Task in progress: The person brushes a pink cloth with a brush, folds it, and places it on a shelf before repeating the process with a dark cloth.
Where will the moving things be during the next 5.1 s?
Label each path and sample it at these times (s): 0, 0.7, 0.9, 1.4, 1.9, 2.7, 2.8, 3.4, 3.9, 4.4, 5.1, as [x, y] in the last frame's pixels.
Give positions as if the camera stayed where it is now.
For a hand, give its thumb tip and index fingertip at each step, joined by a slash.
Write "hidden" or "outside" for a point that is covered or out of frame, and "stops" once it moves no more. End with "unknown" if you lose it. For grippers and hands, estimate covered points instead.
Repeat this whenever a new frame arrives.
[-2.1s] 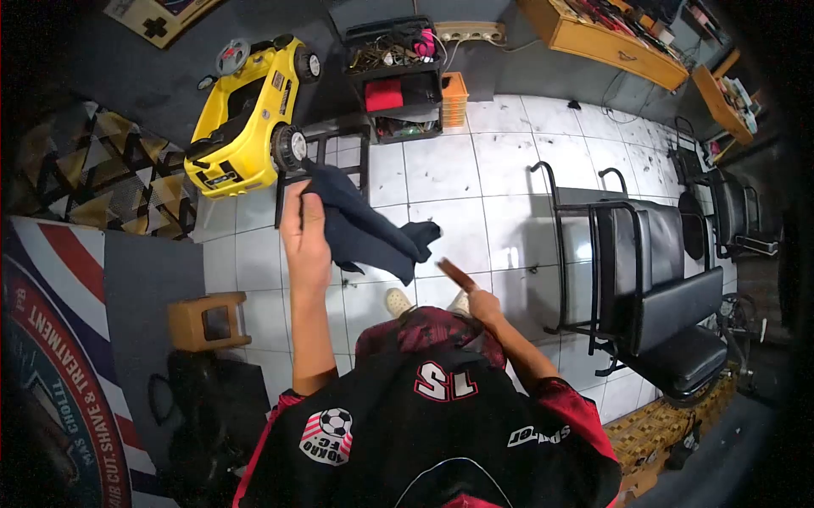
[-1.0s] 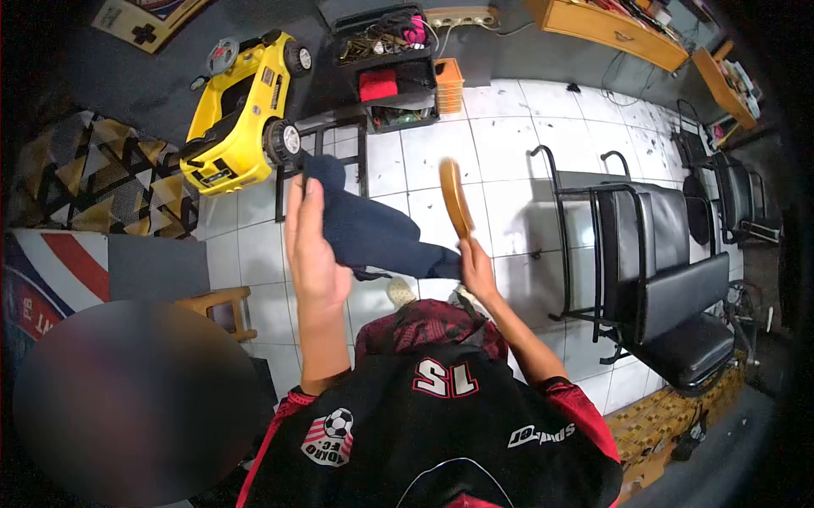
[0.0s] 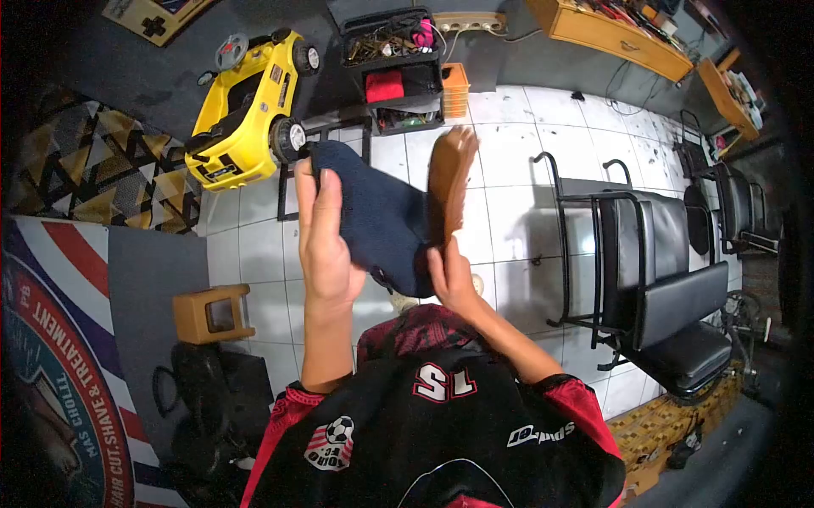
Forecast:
dark navy cloth: [379, 218] [313, 223] [337, 225] [351, 232] [330, 215] [291, 245] [313, 244] [285, 238] [315, 229] [274, 236] [321, 213]
wooden brush: [449, 188] [441, 216] [400, 207] [443, 262] [423, 200] [472, 246] [449, 207] [432, 263] [417, 182] [449, 277] [459, 266]
left hand: [322, 178]/[328, 145] [238, 175]/[246, 145] [273, 171]/[280, 134] [282, 179]/[281, 148] [279, 178]/[282, 143] [206, 208]/[213, 165] [252, 193]/[258, 152] [203, 195]/[218, 154] [273, 167]/[285, 155] [198, 180]/[208, 151] [266, 165]/[283, 119]
right hand: [429, 253]/[433, 242] [444, 256]/[448, 249] [408, 268]/[414, 253] [458, 283]/[461, 283] [432, 254]/[435, 244] [474, 271]/[479, 274] [453, 254]/[457, 250] [445, 286]/[450, 279] [420, 244]/[426, 238] [453, 287]/[440, 269] [393, 256]/[390, 242]

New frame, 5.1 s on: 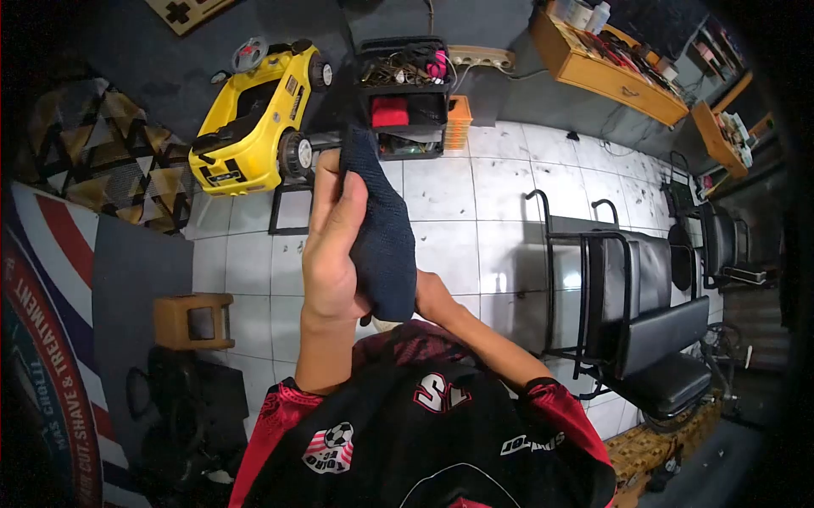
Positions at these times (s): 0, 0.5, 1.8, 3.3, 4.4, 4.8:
dark navy cloth: [384, 239] [360, 245] [407, 239] [385, 251] [401, 253] [427, 243]
wooden brush: [453, 296] [460, 290] [431, 223] [457, 290] [461, 292] [498, 260]
left hand: [338, 184]/[352, 140] [276, 196]/[304, 163] [360, 175]/[366, 162] [354, 216]/[340, 163] [382, 228]/[341, 153] [392, 231]/[344, 151]
right hand: [403, 282]/[401, 268] [462, 301]/[469, 308] [431, 293]/[440, 286] [471, 313]/[476, 315] [473, 305]/[477, 318] [495, 268]/[493, 276]

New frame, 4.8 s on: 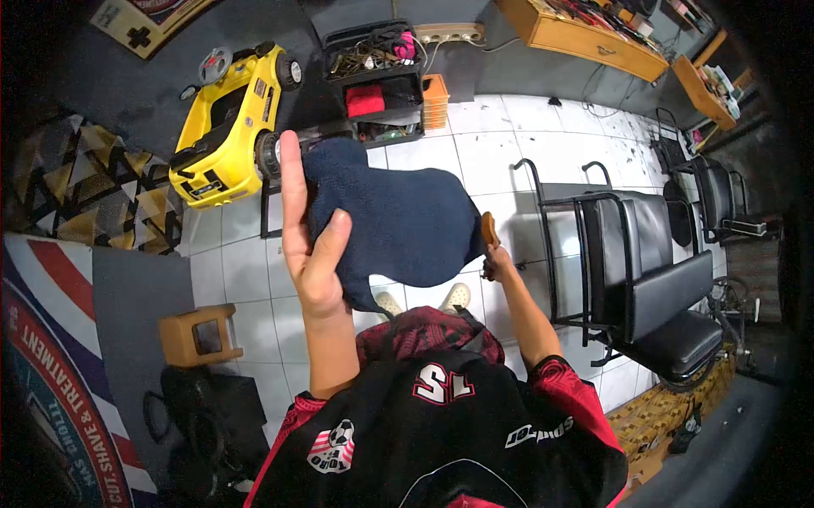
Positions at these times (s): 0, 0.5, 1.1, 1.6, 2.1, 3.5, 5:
dark navy cloth: [392, 224] [405, 188] [331, 229] [297, 241] [340, 223] [320, 244] [306, 238]
wooden brush: [490, 234] [463, 237] [427, 241] [427, 278] [438, 229] [429, 268] [460, 269]
left hand: [351, 216]/[295, 142] [420, 196]/[331, 106] [312, 225]/[216, 155] [269, 223]/[156, 182] [331, 220]/[230, 166] [293, 232]/[220, 168] [313, 244]/[222, 227]
right hand: [487, 242]/[486, 250] [419, 274]/[416, 260] [446, 265]/[451, 271] [435, 279]/[445, 294] [453, 265]/[452, 272] [441, 288]/[446, 283] [465, 284]/[471, 293]

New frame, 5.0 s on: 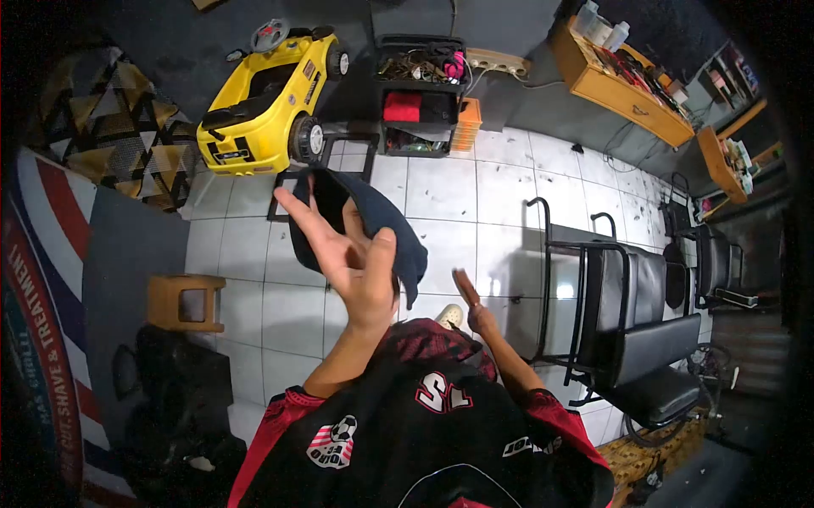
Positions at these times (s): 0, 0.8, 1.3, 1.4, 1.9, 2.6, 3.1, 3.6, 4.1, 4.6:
dark navy cloth: [379, 222] [403, 300] [410, 231] [406, 217] [410, 248] [422, 281] [416, 260] [421, 306] [391, 302] [371, 298]
wooden brush: [467, 290] [423, 262] [628, 209] [548, 276] [470, 156] [457, 228] [450, 278] [432, 244] [441, 260] [441, 254]
left hand: [388, 230]/[285, 189] [365, 310]/[359, 303] [356, 209]/[364, 192] [364, 247]/[374, 230] [349, 201]/[360, 185] [365, 246]/[375, 234] [373, 317]/[381, 314] [396, 322]/[392, 317] [373, 317]/[374, 312] [368, 309]/[369, 307]
right hand: [469, 305]/[473, 314] [454, 305]/[459, 299] [539, 210]/[542, 212] [507, 246]/[510, 234] [485, 219]/[484, 213] [484, 273]/[482, 269] [477, 315]/[477, 310] [447, 292]/[449, 289] [424, 313]/[428, 311] [417, 298]/[424, 305]

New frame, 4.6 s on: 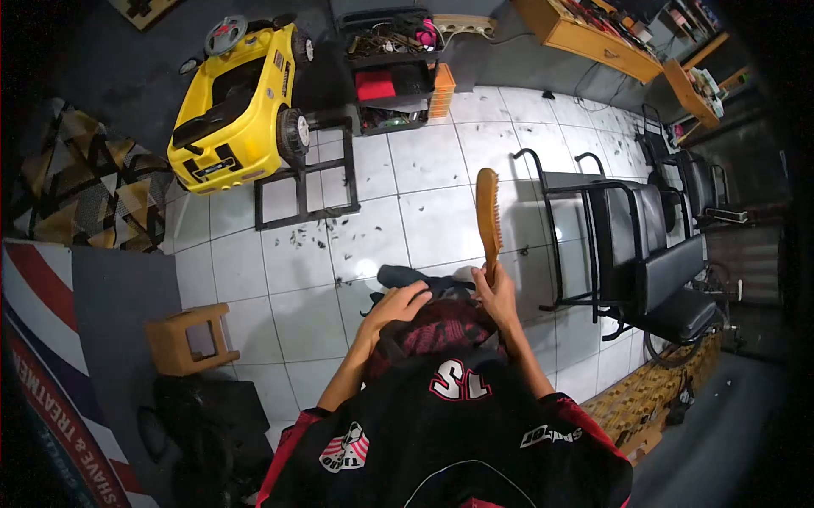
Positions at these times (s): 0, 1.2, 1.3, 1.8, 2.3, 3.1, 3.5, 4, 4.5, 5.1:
dark navy cloth: [426, 282] [497, 248] [494, 250] [480, 262] [492, 239] [553, 194] [571, 176] [599, 184] [590, 165] [575, 161]
wooden brush: [488, 221] [499, 208] [496, 203] [536, 193] [522, 208] [484, 244] [525, 193] [476, 241] [506, 234] [479, 245]
left hand: [429, 295]/[425, 291] [512, 261]/[507, 257] [503, 262]/[503, 259] [467, 236]/[471, 246] [480, 222]/[486, 232] [532, 134]/[526, 126] [546, 129]/[540, 119] [586, 125]/[583, 120] [569, 135]/[569, 125] [544, 85]/[537, 71]
right hand: [475, 270]/[482, 276] [515, 270]/[518, 261] [515, 262]/[519, 256] [536, 239]/[536, 238] [530, 243]/[524, 252] [494, 260]/[494, 259] [532, 216]/[526, 227] [490, 258]/[488, 256] [512, 249]/[513, 255] [489, 258]/[487, 252]

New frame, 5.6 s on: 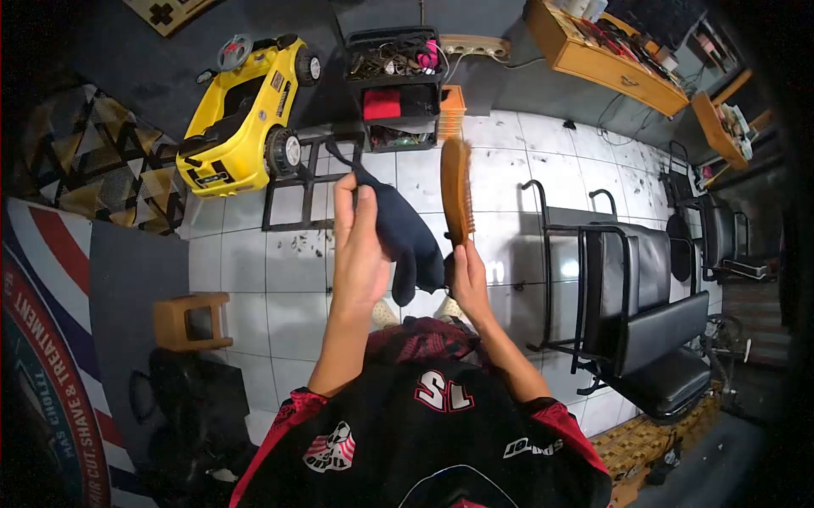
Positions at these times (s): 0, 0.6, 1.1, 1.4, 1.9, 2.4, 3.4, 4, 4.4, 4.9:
dark navy cloth: [407, 239] [383, 251] [411, 238] [406, 248] [374, 255] [397, 254] [368, 253] [369, 253] [352, 265] [384, 251]
wooden brush: [457, 193] [451, 281] [459, 203] [430, 252] [459, 293] [467, 205] [457, 275] [430, 279] [452, 287] [439, 213]
left hand: [365, 191]/[370, 178] [350, 197]/[354, 187] [385, 200]/[393, 188] [392, 200]/[398, 189] [346, 219]/[354, 201] [384, 212]/[394, 198] [338, 202]/[342, 180] [339, 215]/[340, 189] [323, 229]/[326, 205] [369, 211]/[374, 195]
right hand: [459, 249]/[452, 239] [462, 302]/[465, 305] [471, 237]/[459, 246] [423, 271]/[419, 278] [458, 301]/[465, 305] [468, 254]/[459, 280] [463, 287]/[472, 291] [423, 284]/[429, 280] [466, 301]/[467, 300] [446, 263]/[434, 280]

